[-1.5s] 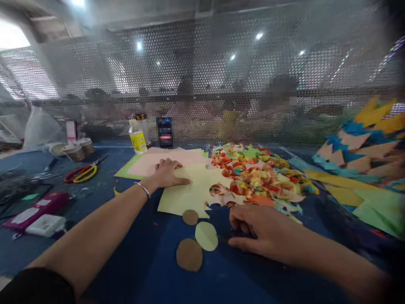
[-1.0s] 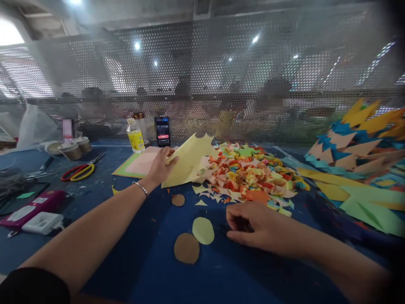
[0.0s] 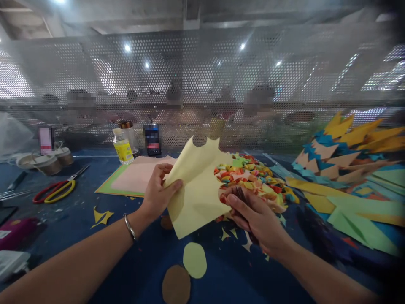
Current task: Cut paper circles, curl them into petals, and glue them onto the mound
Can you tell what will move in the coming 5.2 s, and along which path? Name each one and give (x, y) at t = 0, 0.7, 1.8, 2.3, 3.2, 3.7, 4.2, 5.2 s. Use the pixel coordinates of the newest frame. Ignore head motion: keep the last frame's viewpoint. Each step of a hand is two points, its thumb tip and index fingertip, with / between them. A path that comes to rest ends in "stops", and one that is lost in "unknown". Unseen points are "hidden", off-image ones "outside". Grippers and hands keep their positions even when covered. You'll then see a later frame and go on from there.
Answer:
pale yellow paper sheet: (197, 186) (197, 187) (204, 191) (237, 179) (237, 182) (229, 193) (227, 188) (224, 225)
pink paper sheet: (144, 173) (144, 173) (144, 173) (144, 173) (144, 173) (167, 178) (167, 176) (197, 174)
small dark red scissors: (240, 199) (250, 203) (261, 212) (268, 207) hidden hidden (238, 217) (247, 235)
left hand: (183, 180)/(173, 171) (177, 172)/(184, 168) (171, 183)/(166, 163) (170, 196)/(171, 191) (179, 201)/(178, 190) (181, 196)/(176, 195) (171, 184)/(170, 184) (203, 220)/(212, 225)
right hand: (228, 192)/(228, 199) (232, 197)/(236, 204) (242, 191)/(250, 201) (258, 181)/(270, 192) (283, 172)/(287, 184) (273, 183)/(276, 188) (225, 206)/(230, 216) (231, 204)/(234, 222)

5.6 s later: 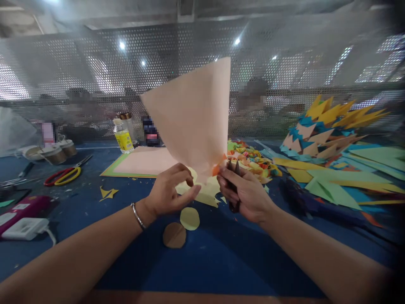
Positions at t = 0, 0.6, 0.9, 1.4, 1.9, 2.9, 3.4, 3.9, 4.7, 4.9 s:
pink paper sheet: (193, 117) (189, 141) (187, 125) (186, 134) (184, 138) (173, 135) (177, 126) (180, 129) (175, 128) (190, 135)
small dark red scissors: (233, 184) hidden hidden hidden hidden hidden (198, 174) (198, 179) (228, 148) (216, 157)
small brown cardboard circle: (168, 194) (168, 194) (168, 194) (165, 194) (187, 174) (183, 165) (185, 162) (183, 163) (175, 160) (181, 165)
left hand: (197, 187)/(194, 188) (188, 165)/(187, 169) (180, 157)/(180, 155) (180, 159)/(180, 159) (184, 163)/(187, 163) (185, 163)/(186, 161) (186, 160)/(187, 160) (184, 160)/(182, 160) (177, 160)/(175, 157) (183, 165)/(179, 161)
right hand: (219, 167)/(224, 176) (182, 227)/(181, 214) (175, 252)/(173, 222) (169, 197)/(172, 194) (191, 182)/(192, 170) (197, 173)/(196, 163) (193, 180)/(195, 166) (187, 185)/(188, 179) (219, 146)/(215, 154) (202, 161)/(205, 162)

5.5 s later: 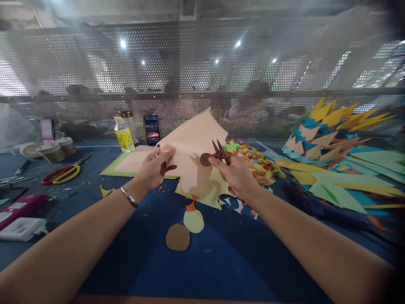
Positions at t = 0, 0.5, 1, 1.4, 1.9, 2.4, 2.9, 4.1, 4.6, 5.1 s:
pink paper sheet: (193, 145) (183, 138) (183, 141) (179, 159) (185, 159) (185, 160) (184, 158) (184, 159) (174, 157) (175, 161)
small dark red scissors: (221, 155) (213, 161) (213, 161) (214, 160) (210, 164) (210, 164) (208, 164) (211, 162) (200, 175) (200, 173)
small brown cardboard circle: (206, 160) (197, 169) (198, 168) (199, 167) (194, 172) (193, 174) (191, 170) (189, 167) (182, 161) (189, 166)
left hand: (175, 151)/(174, 152) (167, 147)/(164, 146) (176, 156)/(174, 160) (185, 162)/(191, 165) (187, 162)/(188, 169) (197, 166)/(198, 170) (191, 165)/(196, 169) (194, 167)/(193, 169) (187, 160)/(184, 162) (194, 166)/(191, 168)
right hand: (209, 159)/(211, 161) (200, 167)/(205, 170) unknown

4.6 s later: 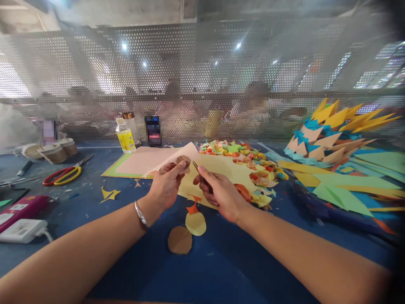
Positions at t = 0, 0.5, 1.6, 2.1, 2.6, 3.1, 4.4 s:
pink paper sheet: (176, 158) (177, 162) (182, 161) (185, 160) (185, 160) (184, 160) (177, 159)
small brown cardboard circle: (184, 162) (191, 167) (190, 168) (190, 167) (190, 168) (190, 169) (185, 169)
left hand: (189, 162)/(186, 163) (196, 167)/(193, 170) (195, 168)/(194, 170) (195, 167)/(194, 170) (196, 168)/(194, 171) (194, 169)/(193, 172) (190, 168)/(186, 170)

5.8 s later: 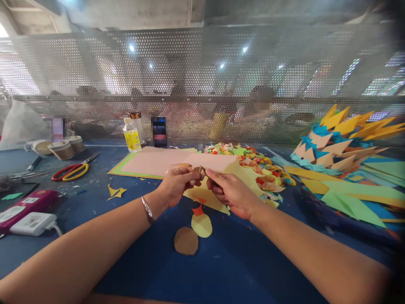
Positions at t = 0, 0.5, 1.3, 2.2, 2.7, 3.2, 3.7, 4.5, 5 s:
pink paper sheet: (204, 161) (208, 162) (194, 161) (203, 161) (209, 161) (213, 163) stops
small brown cardboard circle: (198, 173) (197, 173) (189, 170) (198, 174) stops
left hand: (204, 174)/(200, 178) (203, 174)/(201, 176) (193, 172)/(191, 173) (204, 176)/(198, 177) (206, 178)/(202, 180) (205, 177)/(202, 178) (203, 177)/(202, 178) (203, 179)/(202, 181) (202, 180)/(201, 185)

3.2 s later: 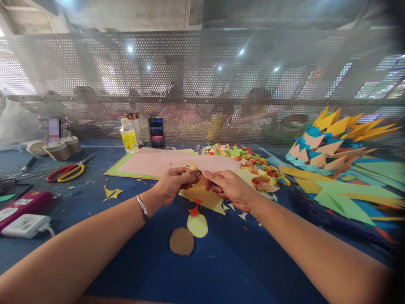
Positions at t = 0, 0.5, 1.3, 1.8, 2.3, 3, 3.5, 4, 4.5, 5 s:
small dark red scissors: (206, 177) (205, 177) (206, 176) (204, 177) (208, 171) (210, 165) (207, 176) stops
right hand: (203, 171)/(209, 189) (203, 171)/(210, 189) (203, 174)/(211, 191) (203, 173)/(211, 191) (202, 174)/(205, 183) (207, 169)/(206, 178) (206, 169)/(209, 187) (206, 168)/(210, 188) stops

